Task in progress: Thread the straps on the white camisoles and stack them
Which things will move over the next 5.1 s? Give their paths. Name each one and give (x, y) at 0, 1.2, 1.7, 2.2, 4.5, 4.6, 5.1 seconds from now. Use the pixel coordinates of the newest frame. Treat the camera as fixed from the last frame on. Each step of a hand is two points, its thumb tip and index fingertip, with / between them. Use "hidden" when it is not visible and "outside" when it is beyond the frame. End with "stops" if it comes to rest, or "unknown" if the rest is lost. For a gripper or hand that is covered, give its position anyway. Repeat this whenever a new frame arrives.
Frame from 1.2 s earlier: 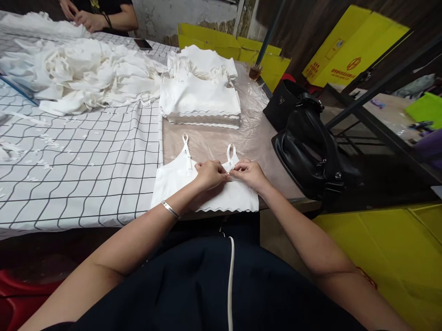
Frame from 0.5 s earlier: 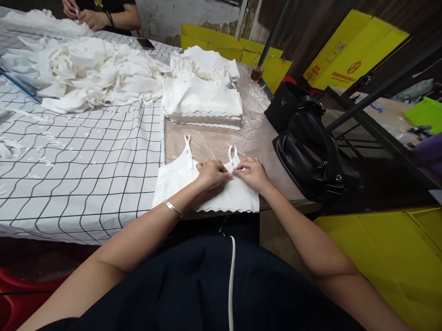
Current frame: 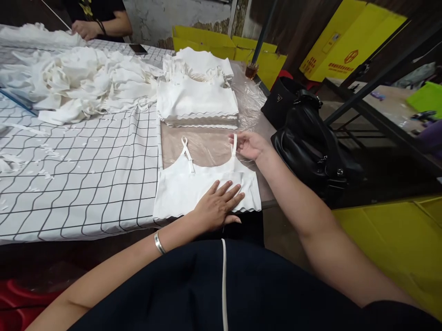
white camisole: (204, 187) (207, 95) (197, 90) (198, 98) (194, 97) stops
white camisole: hidden hidden hidden hidden outside outside (140, 123)
left hand: (241, 222)/(243, 196) (145, 89)/(139, 80) (163, 87)/(158, 89) (168, 98)/(160, 92) outside outside outside
right hand: (235, 140)/(237, 137) (263, 88)/(272, 88) (230, 96)/(235, 92) (228, 106)/(235, 101) (206, 136)/(211, 122) (199, 131)/(205, 116) (114, 9)/(148, 9)

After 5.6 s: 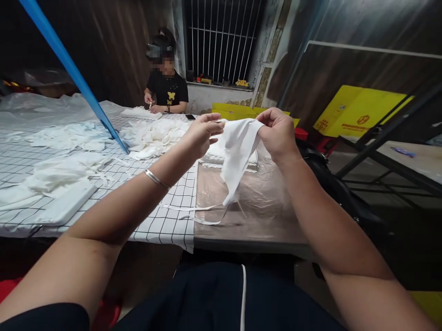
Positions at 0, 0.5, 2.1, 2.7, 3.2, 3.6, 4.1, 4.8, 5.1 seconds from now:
white camisole: (238, 154) (258, 157) (240, 197) (231, 160) (234, 185) (247, 202) (244, 210) stops
left hand: (223, 127)/(222, 120) (257, 168)/(254, 176) (214, 186)/(208, 184) (198, 141)/(194, 139) unknown
right hand: (250, 123)/(256, 123) (274, 118)/(279, 115) (280, 187)/(284, 185) (276, 166)/(283, 162) (213, 233)/(208, 220) (286, 218)/(293, 219) (273, 212)/(275, 212) (240, 185)/(231, 194) (242, 181)/(238, 182)

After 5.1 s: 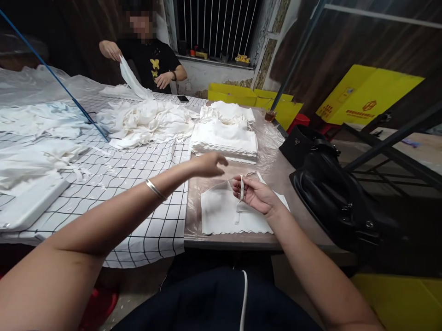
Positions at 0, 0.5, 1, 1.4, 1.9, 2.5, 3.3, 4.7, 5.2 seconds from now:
white camisole: (240, 211) (239, 211) (241, 213) (240, 213) (241, 215) (241, 215) (234, 213) stops
left hand: (228, 177)/(231, 171) (224, 173)/(223, 178) (220, 194)/(222, 194) (226, 201)/(223, 200) (228, 201)/(225, 203) (229, 200)/(224, 205) (219, 255)/(224, 226) (245, 276)/(256, 241) (242, 272)/(256, 243)
right hand: (239, 176)/(235, 178) (247, 210)/(244, 217) (246, 191)/(245, 186) (236, 186)/(239, 181) (224, 194)/(233, 187) (223, 196)/(235, 190) (215, 162)/(216, 161) (243, 201)/(249, 199) (268, 148)/(270, 149)

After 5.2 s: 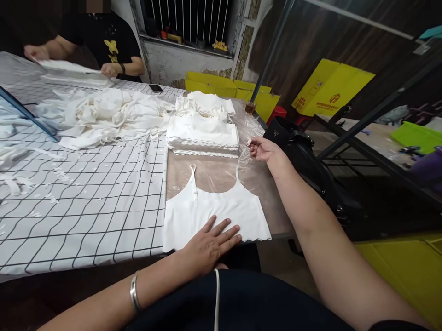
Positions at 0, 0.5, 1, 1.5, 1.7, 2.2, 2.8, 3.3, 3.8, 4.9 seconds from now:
white camisole: (215, 211) (219, 216) (219, 219) (219, 220) (218, 220) (219, 220) (218, 219) (215, 214) (222, 207) (216, 63)
left hand: (229, 269)/(241, 238) (228, 205)/(225, 203) (232, 205)/(231, 201) (233, 203)/(230, 207) (233, 204)/(230, 207) (234, 203)/(230, 207) (233, 203)/(230, 207) (245, 241)/(248, 219) (220, 229)/(219, 215) (156, 53)/(159, 42)
right hand: (249, 140)/(251, 142) (244, 164)/(248, 158) (238, 192)/(240, 183) (233, 198)/(236, 193) (233, 199)/(236, 194) (232, 200)/(237, 194) (233, 199)/(237, 197) (240, 179)/(240, 178) (244, 161)/(250, 169) (263, 80)/(266, 77)

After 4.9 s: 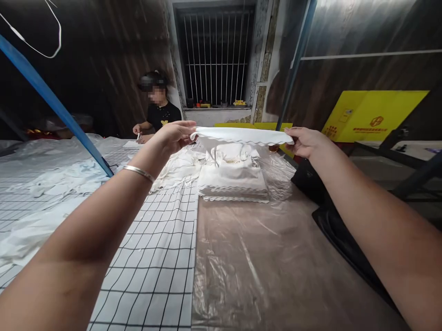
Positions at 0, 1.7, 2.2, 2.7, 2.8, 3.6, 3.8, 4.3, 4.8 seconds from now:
white camisole: (240, 137) (232, 180) stops
white camisole: hidden (179, 165) (154, 159) (173, 252) (192, 262) (236, 214) (238, 218) (241, 247) (242, 246)
left hand: (194, 132)/(197, 125) (180, 156)/(183, 158) (142, 140)/(145, 145) (197, 172)/(188, 180) (218, 191)/(205, 197) (198, 192)/(196, 195) (207, 196)/(203, 199) (217, 243)/(214, 245) (220, 250)/(215, 244)

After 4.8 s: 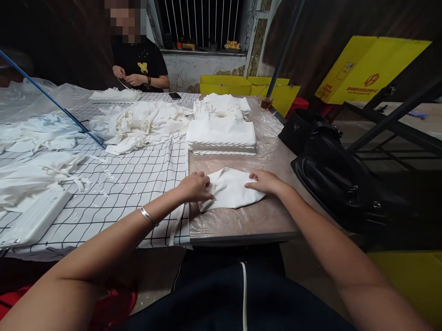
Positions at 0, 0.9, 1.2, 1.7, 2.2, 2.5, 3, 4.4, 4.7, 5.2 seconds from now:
white camisole: (230, 188) (230, 184) (233, 183) (223, 186) (231, 195) (230, 180) (266, 161) (254, 143) (234, 199) (235, 201)
left hand: (211, 191)/(206, 188) (189, 162)/(197, 161) (191, 174)/(190, 163) (195, 174)/(205, 163) (220, 213)/(219, 198) (222, 189)/(221, 177) (219, 165)/(214, 165) (194, 164)/(197, 176) (199, 224)/(202, 219) (213, 227)/(207, 209)
right hand: (246, 187)/(250, 181) (259, 188)/(268, 180) (266, 179)/(273, 172) (235, 160)/(236, 149) (231, 179)/(228, 174) (237, 150)/(239, 153) (302, 113)/(306, 111) (316, 147)/(310, 145) (285, 219)/(275, 213) (281, 209)/(282, 209)

